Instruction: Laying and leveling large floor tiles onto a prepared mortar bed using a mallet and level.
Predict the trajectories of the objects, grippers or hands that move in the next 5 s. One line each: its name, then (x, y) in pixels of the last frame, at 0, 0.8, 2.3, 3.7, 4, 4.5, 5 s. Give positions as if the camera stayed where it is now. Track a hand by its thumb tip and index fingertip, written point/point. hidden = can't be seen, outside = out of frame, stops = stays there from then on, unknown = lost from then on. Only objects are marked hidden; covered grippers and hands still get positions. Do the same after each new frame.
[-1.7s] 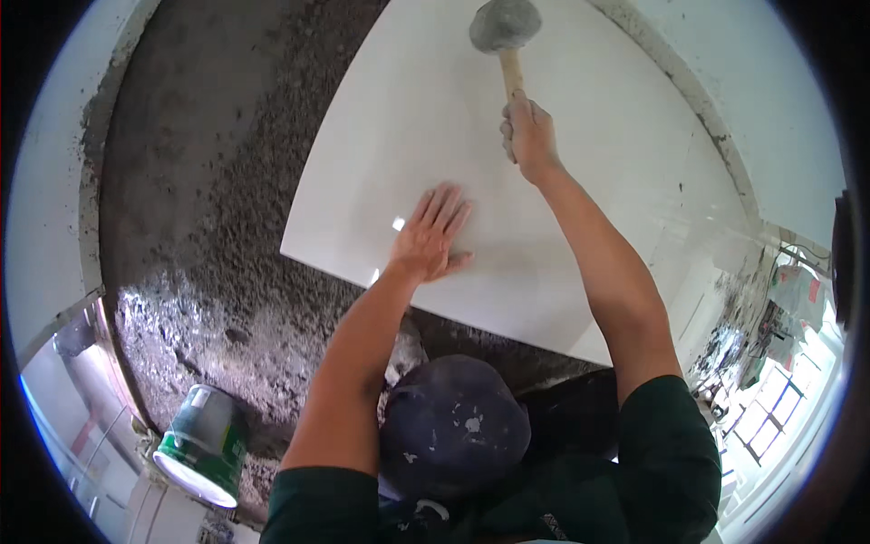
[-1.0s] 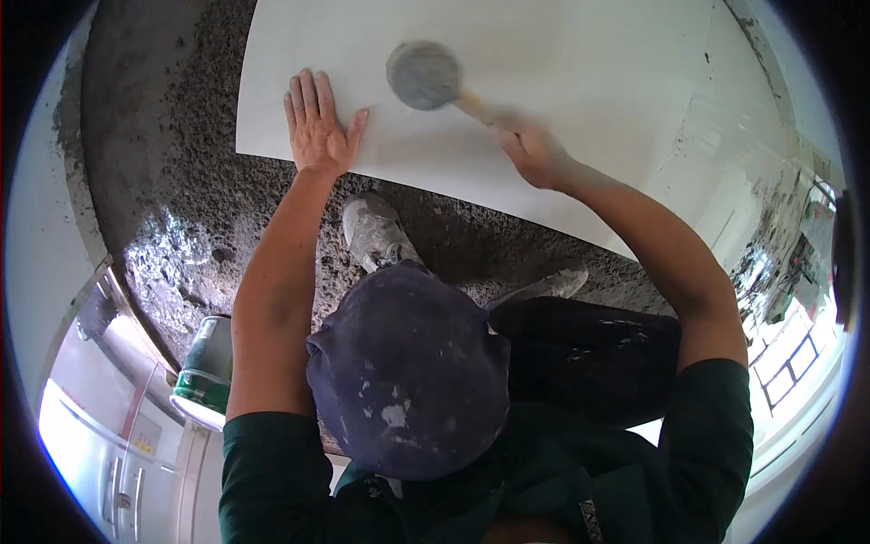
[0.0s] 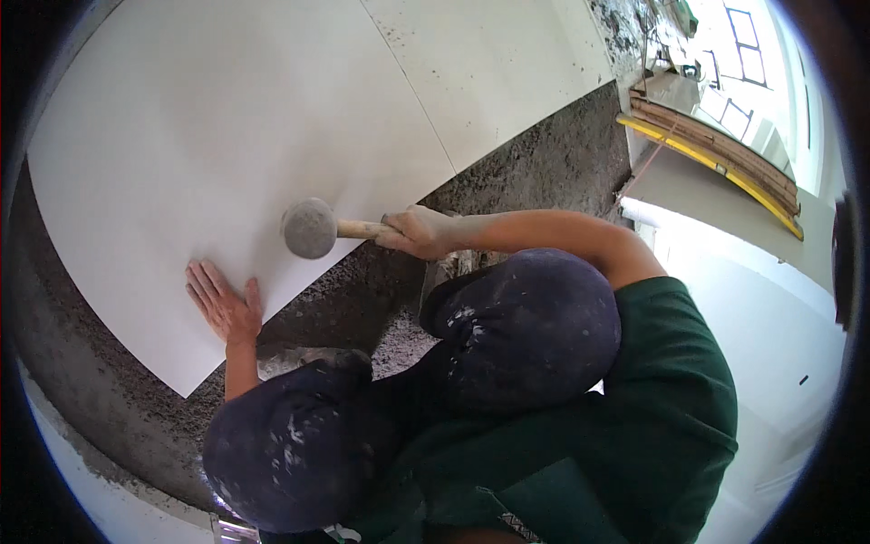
rubber mallet with wooden handle: (336, 228) (295, 56) (59, 188) (524, 41) stops
yellow spirit level: (718, 166) (718, 166) (718, 166) (715, 151) (707, 54) (297, 147) (131, 140)
left hand: (251, 275)/(206, 257) (222, 229)/(174, 205) (229, 164)/(183, 127) (425, 14)/outside (629, 66)/(647, 49) (153, 318)/(141, 299) (165, 252)/(135, 269)
right hand: (382, 247)/(394, 240) (329, 107)/(345, 132) (112, 158)/(128, 155) (696, 137)/(701, 133) (676, 50)/(683, 39) (384, 62)/(368, 43) (196, 87)/(194, 70)

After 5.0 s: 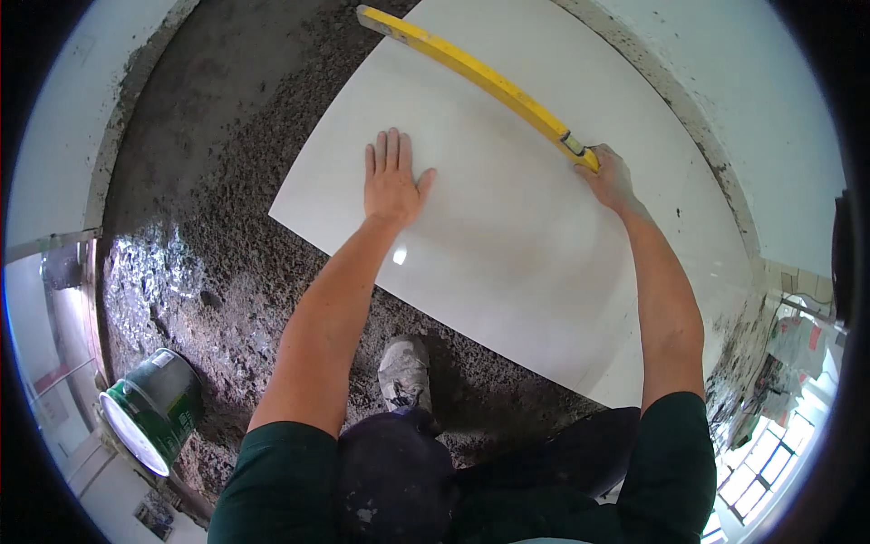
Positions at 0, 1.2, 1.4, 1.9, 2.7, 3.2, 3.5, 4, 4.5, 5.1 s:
rubber mallet with wooden handle: (678, 369) (678, 369) (678, 369) (678, 369) (663, 367) (639, 302) (643, 346) (651, 354) (650, 350) (611, 220)
yellow spirit level: (564, 139) (555, 137) (555, 137) (555, 137) (555, 137) (555, 137) (555, 137) (462, 141) (423, 98) (429, 101)

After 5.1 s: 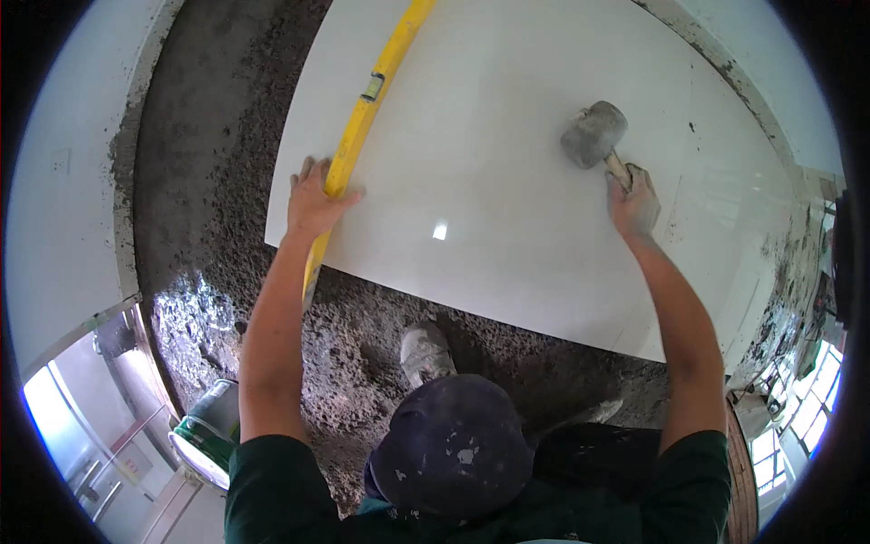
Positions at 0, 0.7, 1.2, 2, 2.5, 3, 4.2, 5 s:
rubber mallet with wooden handle: (608, 155) (605, 164) (584, 153) (665, 293) (682, 344) (692, 330) (694, 338) (694, 338)
yellow spirit level: (372, 88) (374, 96) (354, 99) (388, 90) (388, 90) (388, 90) (365, 77) (375, 85)
left hand: (357, 196)/(326, 159) (356, 210)/(324, 187) (338, 208)/(304, 181) (561, 324)/(610, 304) (612, 315)/(639, 276) (604, 328)/(629, 288) (329, 237)/(304, 227) (344, 240)/(328, 233)
right hand: (614, 176)/(626, 166) (607, 183)/(624, 179) (591, 181)/(603, 171) (653, 313)/(653, 319) (664, 356)/(661, 359) (681, 344)/(684, 344) (651, 293)/(659, 266) (559, 212)/(585, 174)

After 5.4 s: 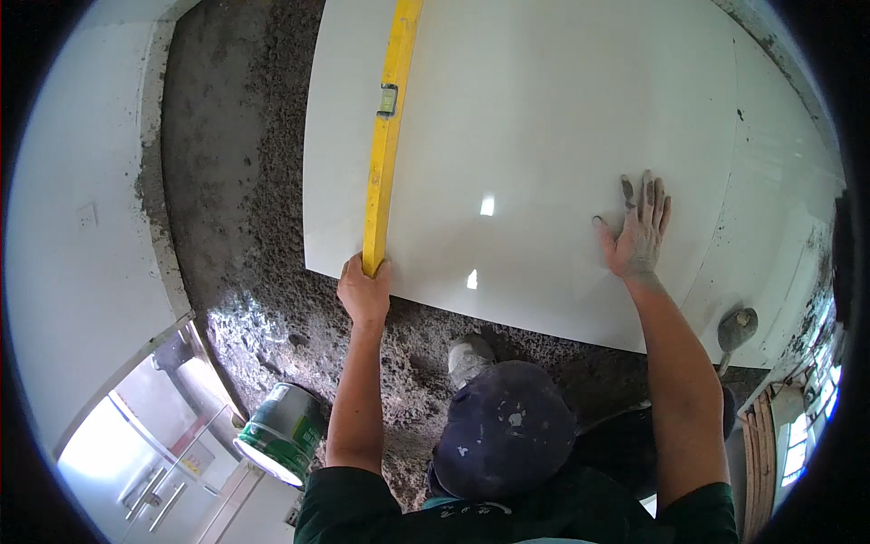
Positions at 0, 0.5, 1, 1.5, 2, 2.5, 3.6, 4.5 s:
rubber mallet with wooden handle: (731, 341) (731, 341) (731, 341) (731, 341) (731, 341) (731, 341) (715, 336) outside
yellow spirit level: (389, 101) (389, 101) (391, 101) (393, 105) (513, 146) (769, 349) (801, 203) (801, 203)
left hand: (385, 263)/(368, 256) (386, 262)/(369, 265) (386, 265)/(370, 263) (384, 258)/(367, 258) (442, 272)/(427, 266) (617, 283)/(638, 227) (585, 128)/(574, 74) (528, 63)/(502, 14)

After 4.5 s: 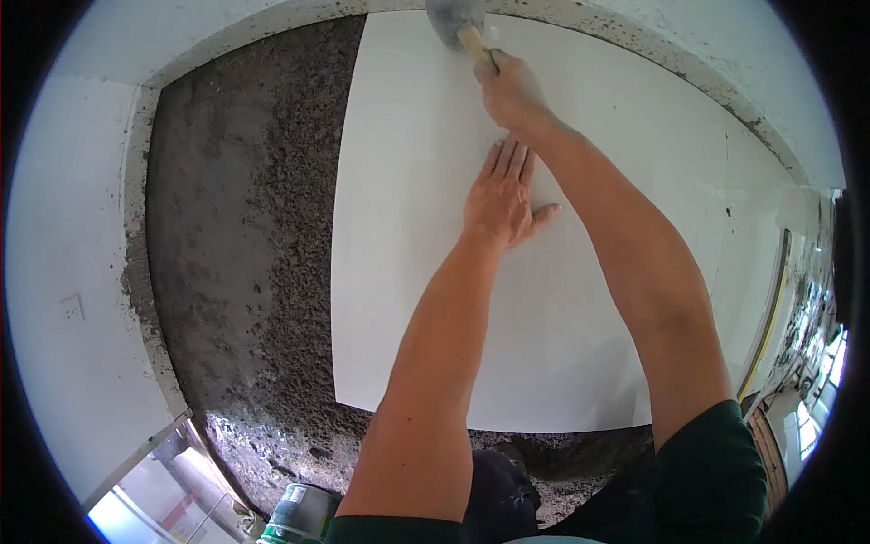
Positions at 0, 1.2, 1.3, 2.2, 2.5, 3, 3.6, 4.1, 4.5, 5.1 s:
rubber mallet with wooden handle: (468, 33) (500, 43) (498, 44) (567, 55) (603, 78) (651, 280) (640, 361) (650, 379) (733, 372) (734, 387)
left hand: (555, 205)/(530, 148) (546, 212)/(525, 156) (550, 205)/(526, 146) (545, 197)/(518, 136) (549, 195)/(526, 135) (538, 207)/(516, 157) (540, 421)/(549, 386) (531, 417)/(544, 384) (486, 393)/(457, 374) (415, 372)/(415, 366)
right hand: (485, 71)/(485, 73) (504, 81)/(503, 78) (509, 78)/(508, 77) (554, 91)/(548, 94) (593, 111)/(585, 112) (640, 305)/(631, 307) (617, 383)/(616, 364) (622, 395)/(622, 377) (708, 375)/(712, 369) (661, 402)/(672, 386)

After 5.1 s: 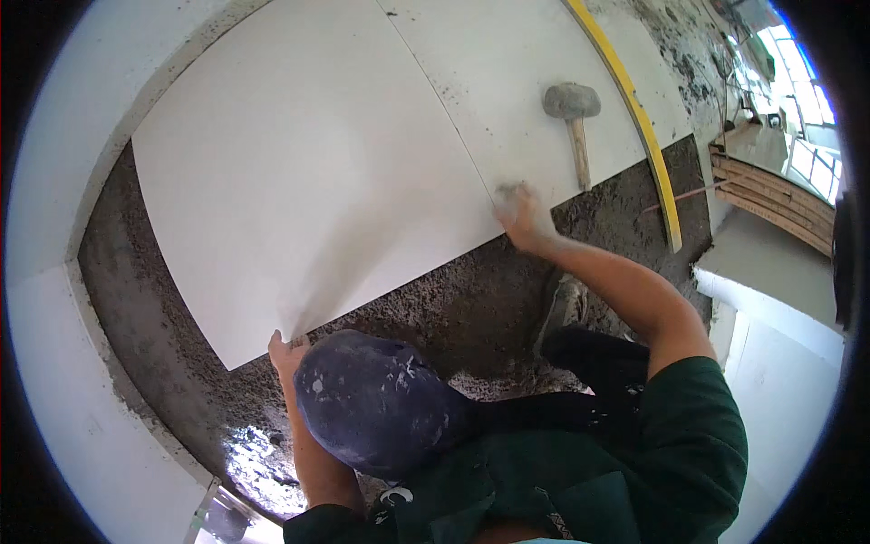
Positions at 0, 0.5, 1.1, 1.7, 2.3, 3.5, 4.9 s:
large white floor tile: (299, 156) (299, 156) (308, 148) (308, 154) (315, 166) (307, 181) (312, 176)
left hand: (277, 321)/(287, 320) (268, 325)/(281, 319) (261, 327)/(281, 327) (268, 332)/(283, 335) (280, 333)/(289, 329) (256, 349)/(270, 357) (164, 324)/(181, 337)
right hand: (505, 205)/(506, 182) (523, 227)/(525, 209) (498, 213)/(506, 203) (499, 209)/(510, 194) (500, 173)/(509, 180) (501, 200)/(498, 219) (493, 133)/(493, 155)

